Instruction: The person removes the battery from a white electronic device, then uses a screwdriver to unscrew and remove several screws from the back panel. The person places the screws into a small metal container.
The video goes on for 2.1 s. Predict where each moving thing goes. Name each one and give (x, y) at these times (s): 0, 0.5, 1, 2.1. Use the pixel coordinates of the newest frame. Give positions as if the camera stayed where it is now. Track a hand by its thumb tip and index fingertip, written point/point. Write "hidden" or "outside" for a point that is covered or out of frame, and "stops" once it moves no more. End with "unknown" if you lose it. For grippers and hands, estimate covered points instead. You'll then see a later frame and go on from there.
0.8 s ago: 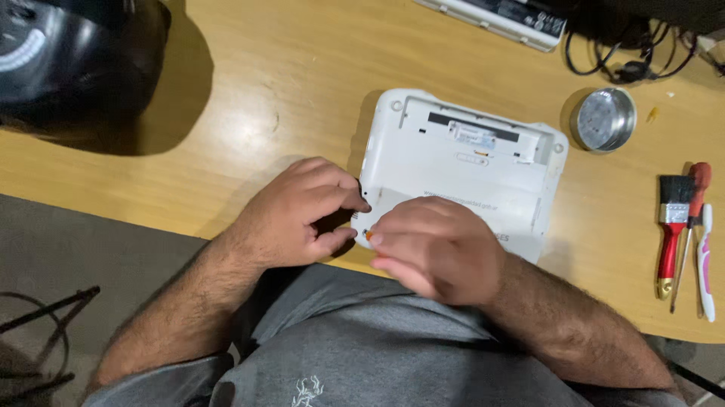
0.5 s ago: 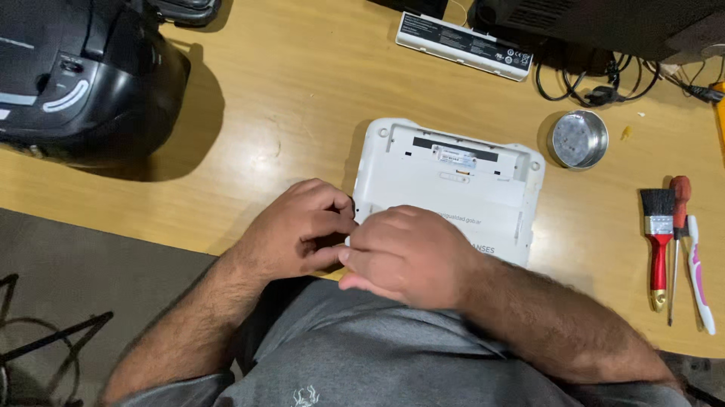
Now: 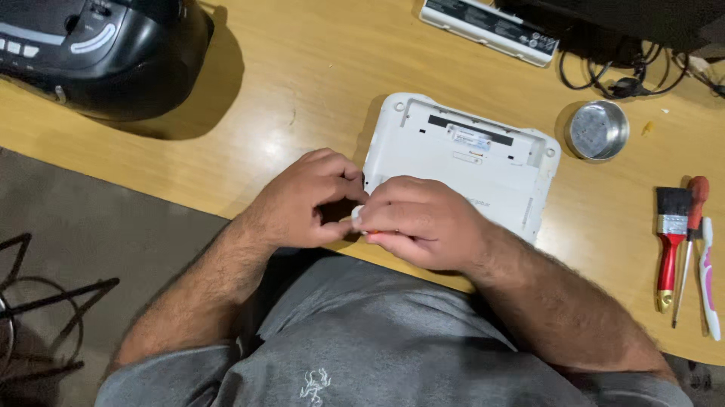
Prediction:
left hand: (363, 224)/(365, 199) (377, 237)/(378, 223) (379, 235)/(372, 230) (373, 232)/(380, 235)
right hand: (366, 237)/(350, 229) (360, 244)/(371, 231) (364, 245)/(357, 242) (385, 235)/(354, 249)

